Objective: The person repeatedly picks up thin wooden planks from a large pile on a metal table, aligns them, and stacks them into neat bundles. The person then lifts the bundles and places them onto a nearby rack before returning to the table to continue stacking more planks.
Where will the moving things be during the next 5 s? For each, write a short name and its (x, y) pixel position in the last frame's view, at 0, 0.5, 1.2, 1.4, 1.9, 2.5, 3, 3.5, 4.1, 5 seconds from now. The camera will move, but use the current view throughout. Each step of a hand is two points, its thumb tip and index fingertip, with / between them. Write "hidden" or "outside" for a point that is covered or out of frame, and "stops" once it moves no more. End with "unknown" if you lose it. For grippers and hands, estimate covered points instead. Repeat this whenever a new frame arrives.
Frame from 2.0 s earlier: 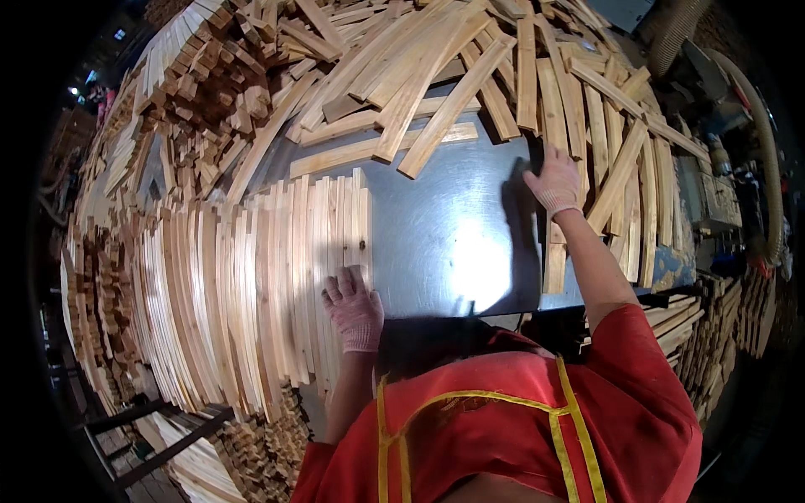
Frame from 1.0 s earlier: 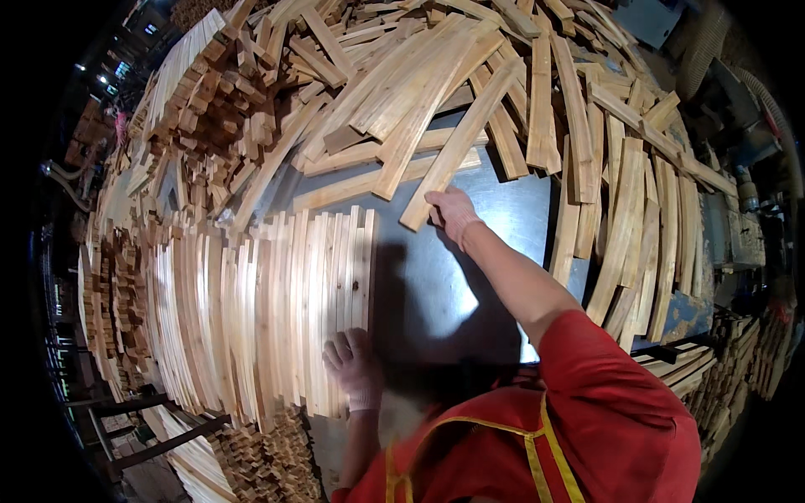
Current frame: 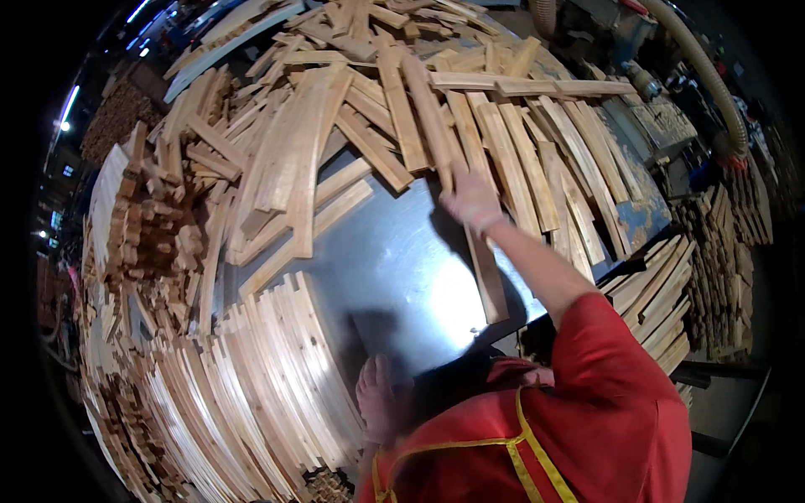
slim tan wooden plank: (431, 119) (417, 235) (335, 346) (329, 348) (329, 348) (329, 348) (329, 348) hidden hidden hidden
light wooden plank: (509, 174) (526, 186) (338, 336) (337, 342) (337, 342) (337, 342) (337, 342) hidden hidden hidden
long straight wooden plank: (478, 211) (478, 211) (478, 211) (478, 211) (435, 284) (359, 326) (344, 336) (339, 341) (339, 341) hidden
pale narrow wooden plank: hidden hidden (526, 187) (526, 187) (561, 229) (380, 319) (354, 331) (350, 338) (350, 338) hidden
knotty wooden plank: hidden (499, 169) (499, 169) (499, 169) (499, 169) (499, 169) (508, 170) (475, 243) (367, 325) hidden
cream wooden plank: hidden hidden hidden hidden hidden hidden hidden (524, 117) (524, 117) (504, 140)
left hand: (408, 384)/(380, 357) (424, 328)/(401, 302) (378, 394)/(345, 381) (390, 395)/(356, 380) (438, 351)/(407, 322) (385, 367)/(363, 352) (395, 369)/(362, 349) (463, 336)/(437, 309) (423, 415)/(399, 396) (472, 261)/(448, 225)
right hand: (448, 198)/(456, 177) (516, 193)/(527, 171) (359, 346)/(354, 328) (420, 279)/(428, 245) (528, 194)/(542, 175) (425, 384)/(419, 350) (505, 204)/(519, 184) (522, 209)/(523, 216) (376, 347)/(382, 324) (548, 123)/(543, 124)

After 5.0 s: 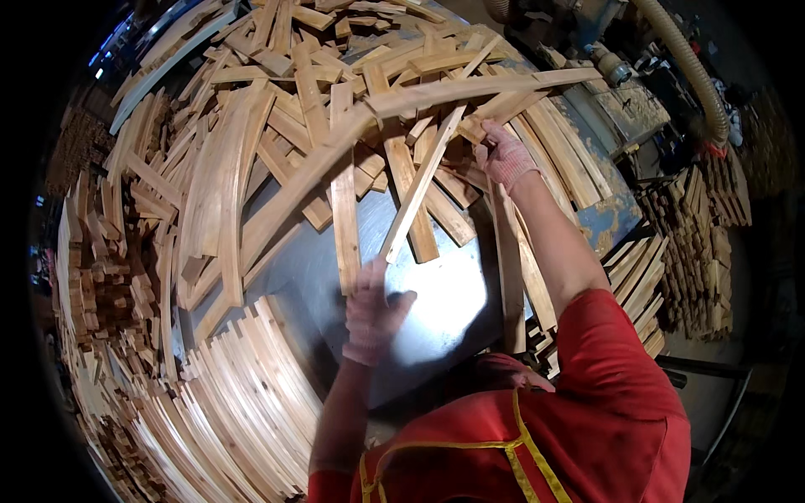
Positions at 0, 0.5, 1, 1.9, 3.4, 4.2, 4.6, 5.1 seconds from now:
cream wooden plank: (431, 157) (426, 197) (388, 301) (421, 271) (335, 360) hidden hidden hidden
wide brownish wooden plank: (506, 106) (479, 159) (417, 306) (485, 272) (273, 435) stops
long curved wooden plank: (465, 88) (353, 136) (353, 136) (353, 136) (310, 320) (275, 319) (246, 374) (336, 212)
tan wooden plank: hidden hidden hidden hidden (253, 454) (253, 454) (334, 378) (336, 336)
left hand: (405, 299)/(375, 263) (417, 368)/(388, 334) (400, 399)/(360, 369) (374, 384)/(345, 365) (358, 407)/(311, 399) (329, 409)/(312, 388) (326, 429)/(315, 418) (353, 416)/(318, 412)
right hand: (485, 128)/(480, 129) (492, 203)/(485, 213) (411, 396)/(413, 373) (489, 307)/(472, 280) (358, 386)/(345, 362) (365, 239)/(353, 221) (400, 406)/(389, 382) (328, 295)/(325, 289)

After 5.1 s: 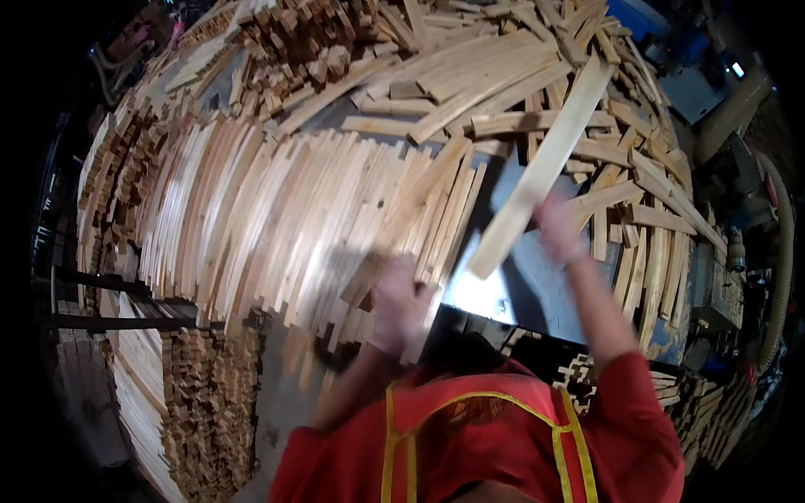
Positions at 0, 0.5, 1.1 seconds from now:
wide brownish wooden plank: (409, 214) (442, 198) (392, 265)
long curved wooden plank: (543, 163) (639, 165) (639, 165)
thick wooden plank: (535, 122) (525, 109) (493, 281)
left hand: (432, 288)/(409, 258) (408, 271)/(416, 269) (400, 302)/(417, 269)
right hand: (531, 191)/(525, 188) (529, 105)/(523, 107) (490, 307)/(503, 284)

